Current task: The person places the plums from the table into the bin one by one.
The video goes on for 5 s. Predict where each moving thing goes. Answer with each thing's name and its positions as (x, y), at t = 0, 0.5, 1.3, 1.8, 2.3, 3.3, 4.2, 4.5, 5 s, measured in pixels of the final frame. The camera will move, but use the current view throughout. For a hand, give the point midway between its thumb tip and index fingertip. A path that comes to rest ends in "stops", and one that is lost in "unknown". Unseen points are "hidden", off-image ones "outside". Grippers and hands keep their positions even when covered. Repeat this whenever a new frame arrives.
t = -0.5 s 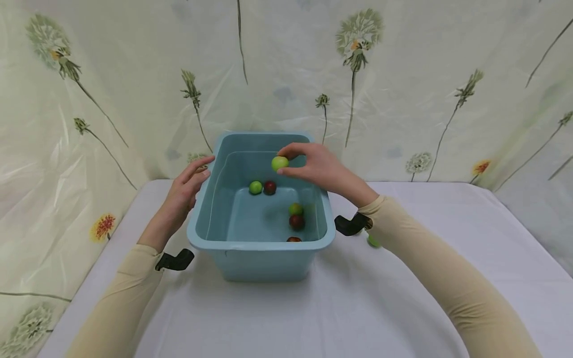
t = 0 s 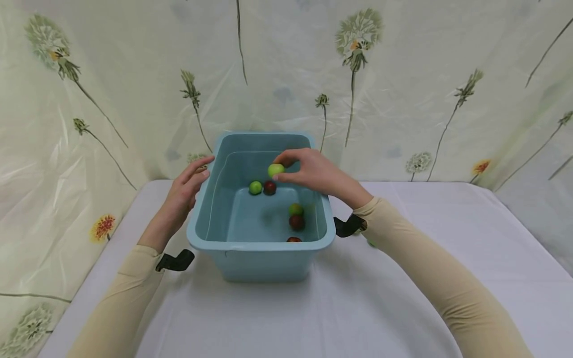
green plum: (276, 171) (262, 232) hidden hidden hidden hidden hidden hidden hidden
right hand: (285, 174) (289, 170) (316, 164) (336, 168) (350, 177) (369, 196) (381, 221) (384, 231) (382, 236)

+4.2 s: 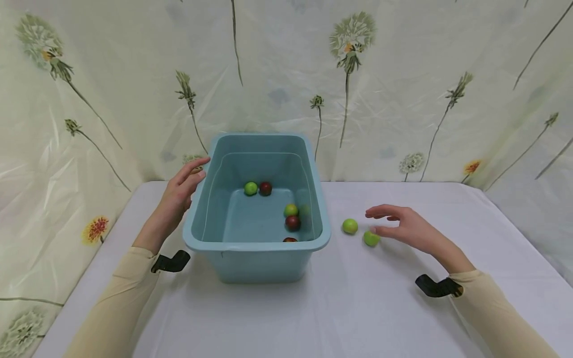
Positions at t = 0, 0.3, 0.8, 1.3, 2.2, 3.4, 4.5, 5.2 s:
green plum: (371, 238) (371, 238) (371, 237) (370, 231) (357, 214) (344, 190) (323, 156) (291, 156)
right hand: (375, 220) (379, 230) (377, 235) (377, 228) (365, 211) (353, 189) (334, 158) (303, 159)

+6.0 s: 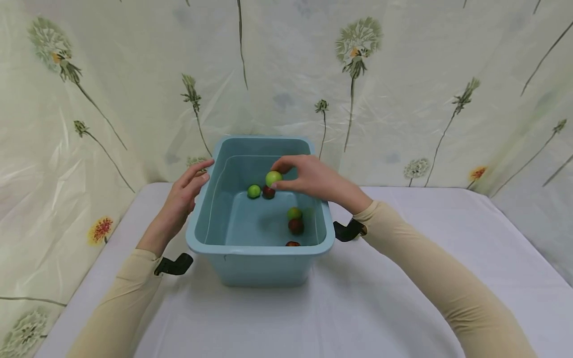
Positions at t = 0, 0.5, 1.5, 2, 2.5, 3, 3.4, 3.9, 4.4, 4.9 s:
green plum: (273, 179) (261, 231) stops
green plum: (354, 231) (354, 231) (354, 231) (354, 231) (354, 231) (354, 231) (354, 231) (354, 230) (351, 220) (347, 206)
right hand: (285, 181) (284, 178) (321, 170) (342, 180) (356, 200) (363, 217) (362, 226) (361, 227) (358, 219) (356, 205)

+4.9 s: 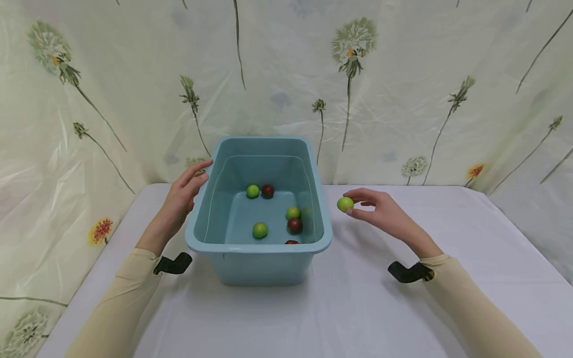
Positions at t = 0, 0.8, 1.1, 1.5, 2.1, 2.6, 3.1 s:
green plum: (345, 204) (340, 182) (336, 170) (321, 157) (298, 152) (281, 160) (273, 174)
right hand: (354, 204) (349, 183) (346, 171) (333, 159) (311, 154) (292, 162) (285, 175)

